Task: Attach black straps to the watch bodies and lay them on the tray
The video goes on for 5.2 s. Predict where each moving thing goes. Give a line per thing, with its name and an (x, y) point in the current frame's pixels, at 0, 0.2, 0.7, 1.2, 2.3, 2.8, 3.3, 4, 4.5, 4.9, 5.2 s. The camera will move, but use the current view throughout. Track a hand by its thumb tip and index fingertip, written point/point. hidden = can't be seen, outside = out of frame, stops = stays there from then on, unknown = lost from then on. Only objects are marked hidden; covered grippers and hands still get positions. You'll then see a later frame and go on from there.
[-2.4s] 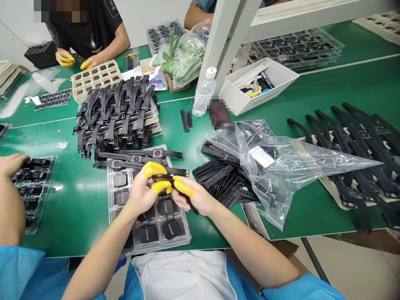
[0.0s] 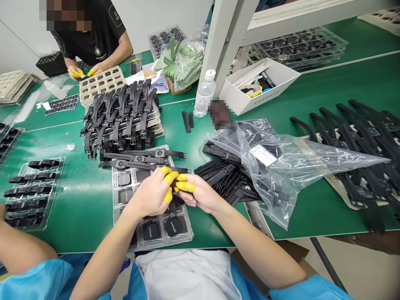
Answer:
black watch body: (171, 181) (172, 180) (172, 180) (161, 170) stops
black watch body: hidden hidden hidden (124, 180) (123, 180) (171, 181) (172, 182) (171, 182) (163, 181) (158, 169) (173, 182)
black buckle strap: hidden (178, 183) (176, 178) (175, 173) (179, 172) stops
black perforated strap: hidden hidden hidden hidden (206, 157) (175, 195) (178, 190) (179, 189) (185, 196) (177, 195) hidden
black buckle strap: hidden hidden hidden hidden (210, 160) hidden hidden hidden hidden (184, 177) (179, 183)
left hand: (169, 188)/(180, 175) (170, 187)/(181, 173) (172, 188)/(182, 173) (126, 174)/(133, 174) (121, 182)/(121, 180) (168, 186)/(177, 174) (167, 185)/(179, 172) (170, 188)/(179, 172) (171, 185)/(172, 178) (164, 170)/(163, 160) (167, 183)/(181, 171)
right hand: (175, 184)/(178, 187) (177, 181)/(179, 185) (175, 181)/(178, 186) (173, 179)/(170, 178) (203, 158)/(200, 161) (174, 192)/(174, 197) (177, 184)/(177, 190) (177, 181)/(179, 188) (176, 183)/(178, 194) (179, 179)/(179, 180) (174, 187)/(174, 189)

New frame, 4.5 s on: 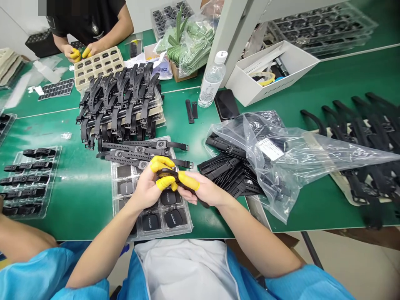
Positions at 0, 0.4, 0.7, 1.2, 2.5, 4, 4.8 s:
black watch body: (165, 173) (159, 160) (174, 175) (175, 172) (123, 169) stops
black perforated strap: (191, 191) (179, 188) hidden hidden (105, 169) stops
black buckle strap: hidden (186, 170) (182, 176) (181, 173) (138, 171) stops
black perforated strap: hidden hidden hidden hidden (205, 168) (182, 189) (181, 182)
left hand: (173, 177)/(174, 171) (165, 162)/(165, 151) (168, 175)/(184, 163) (173, 179)/(184, 162) (115, 169)/(116, 170) (169, 179)/(180, 169) (170, 181)/(180, 168)
right hand: (179, 176)/(180, 187) (182, 171)/(182, 173) (176, 179)/(176, 182) (179, 172)/(182, 176) (201, 170)/(200, 164) (175, 182)/(174, 188) (175, 176)/(180, 184)

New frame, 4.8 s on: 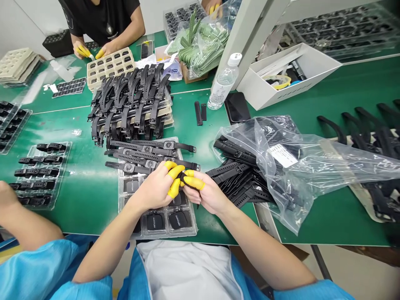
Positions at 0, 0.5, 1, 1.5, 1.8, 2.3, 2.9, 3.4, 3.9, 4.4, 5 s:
black watch body: (179, 177) (152, 161) (180, 174) (181, 175) (180, 175) (180, 173) (180, 177) (181, 174) (181, 175) (170, 169) (174, 176)
black perforated strap: (188, 183) (172, 174) hidden hidden hidden hidden hidden hidden hidden (149, 166) (149, 171)
black buckle strap: hidden (185, 183) (186, 178) (187, 178) hidden hidden hidden hidden hidden (190, 173) (195, 180)
left hand: (177, 182)/(188, 169) (158, 161)/(155, 157) (177, 176)/(190, 165) (180, 180)/(192, 165) (179, 181)/(186, 170) (178, 179)/(189, 167) (177, 182)/(190, 168) (180, 180)/(192, 167) (180, 181)/(191, 170) (147, 170)/(154, 168) (149, 187)/(149, 182)
right hand: (183, 177)/(187, 185) (183, 179)/(181, 190) (182, 179)/(183, 183) (186, 175)/(188, 180) (182, 176)/(185, 180) (184, 174)/(188, 179) (183, 176)/(190, 181) (186, 175)/(192, 179) (183, 178)/(188, 181) (196, 177)/(194, 183) (213, 177)/(210, 169)

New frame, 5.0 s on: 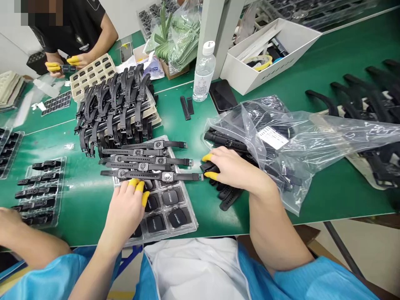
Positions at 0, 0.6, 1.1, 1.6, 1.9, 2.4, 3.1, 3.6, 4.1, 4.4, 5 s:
black watch body: (147, 185) (146, 187) (170, 167) (173, 174) (176, 175) (171, 173) (136, 161) (175, 176) (177, 176) stops
black perforated strap: (209, 167) (211, 144) (185, 186) (185, 188) (185, 184) (190, 188) (160, 184) (183, 200) hidden hidden hidden
black buckle strap: hidden (214, 149) (175, 178) hidden hidden hidden (178, 176) (170, 186) (174, 185) stops
left hand: (144, 191)/(144, 186) (144, 189)/(142, 190) (167, 173)/(173, 160) (165, 178)/(180, 166) (172, 182)/(181, 166) (176, 180)/(178, 166) (143, 157)/(143, 154) (171, 181)/(183, 167) (175, 182)/(182, 166) (176, 185)/(182, 173) (176, 185)/(180, 173)
right hand: (207, 171)/(203, 164) (207, 150)/(211, 151) (178, 176)/(178, 181) (174, 180)/(176, 182) (177, 177)/(182, 180) (177, 176)/(179, 178) (177, 178)/(181, 179) (174, 182)/(180, 188) (176, 175)/(186, 185) (175, 180)/(182, 186) (174, 179)/(182, 185)

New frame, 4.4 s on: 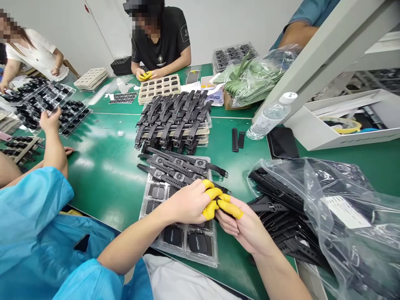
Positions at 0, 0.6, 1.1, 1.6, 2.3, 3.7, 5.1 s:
black watch body: (216, 198) (215, 199) (198, 184) (177, 191) stops
black watch body: (156, 192) (156, 192) hidden hidden (157, 184) (218, 194) (215, 193)
black perforated strap: hidden hidden (175, 175) (161, 183) hidden hidden hidden
black buckle strap: (224, 202) (223, 200) (222, 198) (196, 201) stops
black perforated strap: hidden hidden hidden hidden hidden (231, 204) (212, 214)
left hand: (214, 205)/(222, 196) (213, 205)/(219, 195) (183, 183)/(190, 179) (163, 184)/(163, 183) (160, 190)/(164, 187) (213, 199)/(228, 188) (207, 194)/(230, 189)
right hand: (219, 199)/(220, 209) (218, 198)/(220, 208) (217, 204)/(214, 204) (202, 204)/(201, 197) unknown

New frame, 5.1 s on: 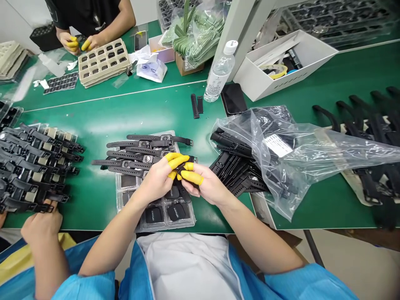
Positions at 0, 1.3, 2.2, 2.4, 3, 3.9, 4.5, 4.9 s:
black watch body: (179, 167) (128, 172) (124, 179) stops
black watch body: (172, 193) (172, 193) (172, 193) (175, 191) (169, 169) (179, 170) (166, 168) (157, 155)
black perforated strap: (177, 188) (112, 160) (107, 178) stops
black buckle strap: (184, 171) (138, 177) (140, 181) (140, 183) hidden hidden hidden hidden
black perforated strap: hidden hidden (198, 146) (203, 141) (225, 134) (193, 183) (193, 185) (173, 181)
black buckle strap: hidden hidden (202, 149) (208, 144) (230, 137) hidden hidden (190, 167)
left hand: (173, 170)/(190, 159) (119, 180)/(128, 176) (137, 192)/(139, 188) (173, 201)/(174, 203) (174, 174)/(173, 168) (176, 176)/(188, 158) (175, 169)/(172, 165) (160, 155)/(160, 146)
right hand: (179, 172)/(182, 177) (198, 162)/(197, 158) (201, 154)/(200, 147) (205, 147)/(204, 141) (221, 140)/(218, 139) (185, 170)/(186, 177) (182, 171)/(182, 177) (182, 171)/(184, 174)

